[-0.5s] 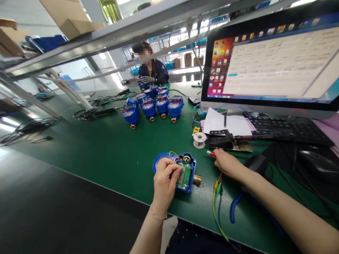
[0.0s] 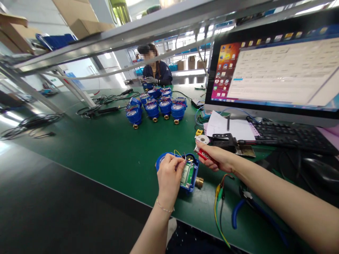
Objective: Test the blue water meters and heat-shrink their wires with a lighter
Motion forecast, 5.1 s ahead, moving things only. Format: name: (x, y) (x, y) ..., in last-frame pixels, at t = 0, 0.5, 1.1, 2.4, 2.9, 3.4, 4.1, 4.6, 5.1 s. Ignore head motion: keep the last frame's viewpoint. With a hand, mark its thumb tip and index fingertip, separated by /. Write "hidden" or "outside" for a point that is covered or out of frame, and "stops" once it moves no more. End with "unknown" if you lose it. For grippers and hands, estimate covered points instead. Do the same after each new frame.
red lighter: (207, 157) (199, 156) (197, 158) stops
right hand: (195, 142)/(202, 161) (189, 149)/(201, 159) (191, 155)/(200, 162) (191, 155)/(200, 161) (190, 153)/(199, 160) (189, 154)/(199, 159) (186, 149)/(199, 158) (187, 151)/(199, 158) (190, 154)/(200, 160)

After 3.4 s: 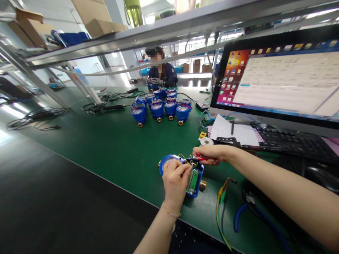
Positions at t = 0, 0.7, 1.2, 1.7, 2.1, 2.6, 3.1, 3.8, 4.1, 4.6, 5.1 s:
red lighter: (201, 157) (201, 156) (201, 157) (202, 157) (205, 160) (203, 160) (212, 155) (218, 160) stops
left hand: (190, 167)/(191, 168) (190, 166)/(192, 168) (190, 167)/(191, 168) (190, 167)/(191, 168) (190, 166)/(191, 168) (190, 166)/(191, 167) (181, 164)/(183, 167) (182, 155)/(181, 152) (185, 154)/(185, 151) (183, 151)/(184, 155) (167, 183)/(174, 146)
right hand: (194, 155)/(203, 161) (190, 150)/(204, 160) (192, 152)/(204, 160) (194, 155)/(204, 161) (192, 155)/(207, 163) (194, 156)/(206, 164) (200, 147)/(208, 161) (187, 155)/(187, 153) (187, 154)/(188, 153) (191, 150)/(189, 152) (232, 171)/(224, 169)

